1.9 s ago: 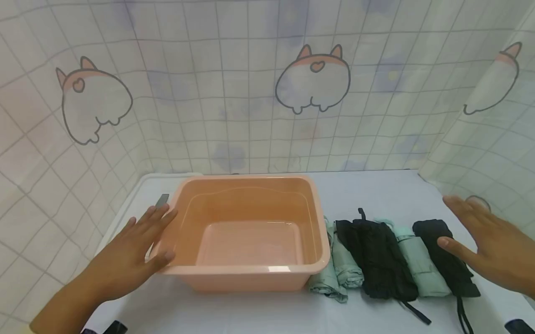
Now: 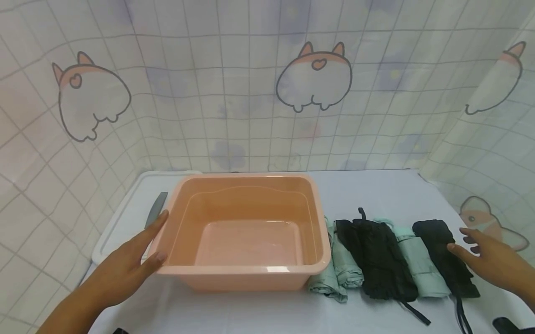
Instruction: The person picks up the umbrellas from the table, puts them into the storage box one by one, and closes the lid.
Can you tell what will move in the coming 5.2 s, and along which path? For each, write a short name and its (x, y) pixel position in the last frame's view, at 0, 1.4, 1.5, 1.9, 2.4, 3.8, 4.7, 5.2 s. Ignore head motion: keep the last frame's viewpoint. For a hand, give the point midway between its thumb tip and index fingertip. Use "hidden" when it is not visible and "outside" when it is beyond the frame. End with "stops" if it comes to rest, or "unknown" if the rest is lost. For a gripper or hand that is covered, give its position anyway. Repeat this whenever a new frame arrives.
black folded umbrella: (446, 258) (446, 258) (445, 258) (445, 258) (449, 252) (442, 227) (424, 216) (416, 215)

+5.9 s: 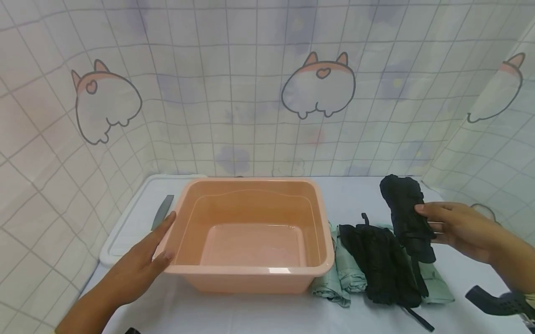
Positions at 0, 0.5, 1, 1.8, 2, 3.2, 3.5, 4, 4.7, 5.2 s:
black folded umbrella: (409, 218) (399, 217) (390, 216) (373, 213) (368, 213) (350, 211) (345, 211) (339, 211) (333, 212) (330, 212)
right hand: (410, 206) (399, 204) (390, 202) (375, 201) (371, 200) (351, 198) (347, 199) (340, 199) (336, 199) (333, 199)

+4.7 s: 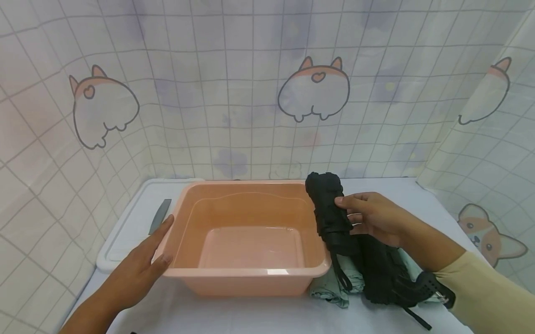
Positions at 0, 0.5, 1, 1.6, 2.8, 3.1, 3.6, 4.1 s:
black folded umbrella: (329, 213) (327, 213) (320, 213) (265, 246) stops
right hand: (332, 200) (329, 200) (329, 199) (334, 202) (388, 216) (397, 219) (412, 225) (416, 237)

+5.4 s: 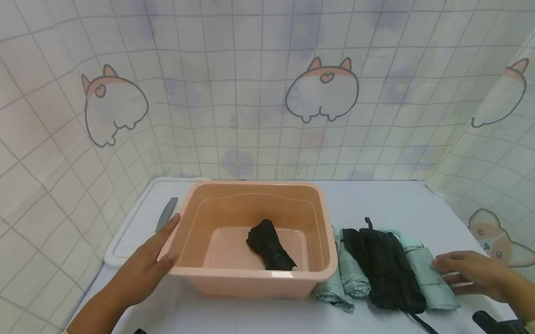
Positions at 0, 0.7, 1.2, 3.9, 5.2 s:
mint green folded umbrella: (430, 276) (429, 275) (430, 274) hidden (382, 208)

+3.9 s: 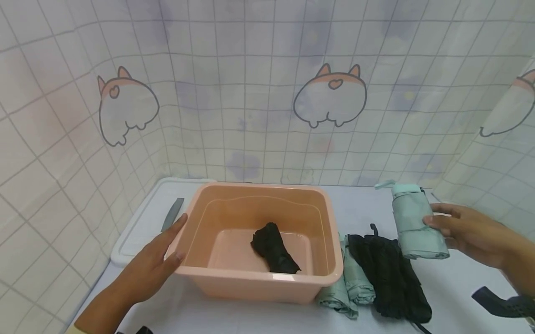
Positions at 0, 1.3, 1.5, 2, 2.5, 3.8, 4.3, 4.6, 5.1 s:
mint green folded umbrella: hidden (388, 215) (384, 214) (372, 214) (363, 216) (345, 222) (341, 224) (338, 224) (300, 252)

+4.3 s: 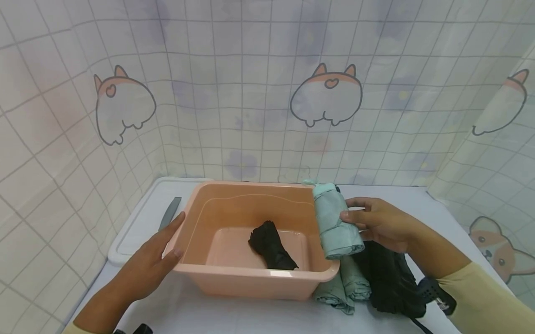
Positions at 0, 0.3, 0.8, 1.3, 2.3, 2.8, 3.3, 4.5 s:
mint green folded umbrella: (337, 222) (334, 222) (297, 249) stops
right hand: (337, 208) (334, 209) (332, 208) (348, 212) (384, 222) (400, 230) (408, 239) (398, 262)

